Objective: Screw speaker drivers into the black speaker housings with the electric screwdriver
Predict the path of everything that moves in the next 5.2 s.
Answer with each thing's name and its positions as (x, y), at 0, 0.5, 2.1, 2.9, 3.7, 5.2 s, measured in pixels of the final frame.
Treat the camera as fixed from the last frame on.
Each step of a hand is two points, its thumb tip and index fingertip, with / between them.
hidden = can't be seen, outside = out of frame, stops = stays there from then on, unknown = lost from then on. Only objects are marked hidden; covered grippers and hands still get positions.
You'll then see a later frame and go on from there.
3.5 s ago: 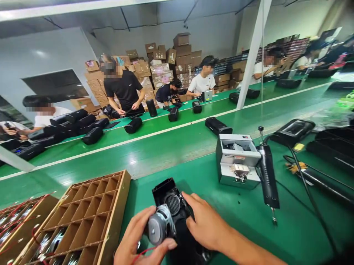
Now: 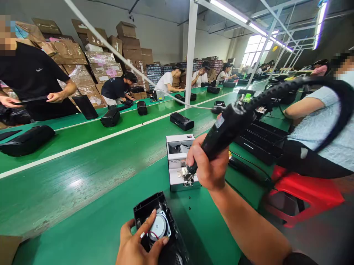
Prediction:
black speaker housing: (163, 237) (165, 247) (169, 229) (169, 229) (166, 240) (165, 243)
silver speaker driver: (158, 225) (158, 224) hidden (161, 211) (160, 213) (159, 224)
black electric screwdriver: (220, 136) (209, 147) (247, 138) (198, 150) (173, 159) (216, 147)
left hand: (156, 232)/(152, 212) (159, 233)/(153, 212) (166, 206)/(172, 211) unknown
right hand: (193, 146)/(203, 143) (170, 175)/(179, 175) (220, 152)/(235, 121) (180, 171)/(187, 163) (154, 177)/(164, 168) (187, 161)/(197, 151)

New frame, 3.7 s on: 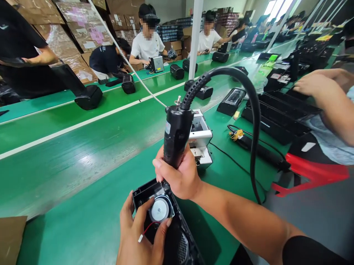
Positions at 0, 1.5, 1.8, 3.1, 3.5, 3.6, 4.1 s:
black speaker housing: (169, 230) (167, 226) (168, 235) (179, 242) (173, 243) stops
black electric screwdriver: (175, 141) (243, 124) (223, 138) hidden hidden hidden (247, 200)
left hand: (160, 214)/(153, 200) (158, 211)/(152, 199) (156, 217)/(154, 199) (159, 224)/(157, 200) outside/(126, 237) outside outside
right hand: (152, 164)/(163, 153) (196, 144)/(212, 131) (193, 157)/(202, 144) unknown

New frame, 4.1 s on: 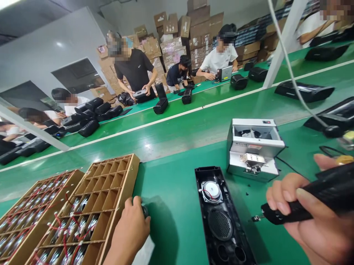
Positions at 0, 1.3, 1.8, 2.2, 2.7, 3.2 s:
silver speaker driver: (143, 212) (157, 209) (178, 212) (194, 214) (223, 218) (224, 218)
black electric screwdriver: (313, 199) (319, 197) (324, 196) (321, 196) (328, 198) (327, 196)
left hand: (141, 214)/(142, 208) (157, 219)/(160, 201) unknown
right hand: (296, 189)/(317, 159) (284, 192)/(300, 172) stops

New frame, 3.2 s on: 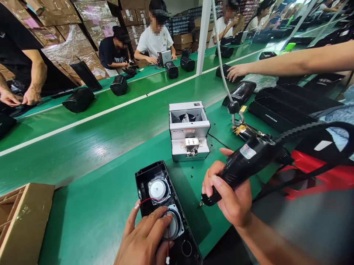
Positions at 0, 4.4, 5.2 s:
black speaker housing: (166, 212) (166, 190) (167, 190)
silver speaker driver: (171, 222) (169, 196) (164, 199)
black electric screwdriver: (238, 168) (227, 108) (232, 181)
left hand: (160, 236)/(172, 218) (171, 220)/(170, 191) (173, 225)/(171, 192)
right hand: (213, 174)/(221, 153) (183, 129)/(198, 117) (187, 196)/(203, 160)

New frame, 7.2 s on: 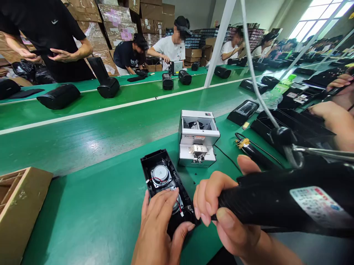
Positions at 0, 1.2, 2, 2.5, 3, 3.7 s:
black speaker housing: (168, 191) (170, 192) (159, 205) (151, 214) (161, 214) (160, 214)
silver speaker driver: (173, 202) (171, 199) (161, 196) (154, 195) (162, 195) (161, 195)
black electric screwdriver: (285, 200) hidden (250, 126) (217, 142) (219, 139) (201, 144)
left hand: (183, 219)/(180, 194) (147, 211)/(168, 197) unknown

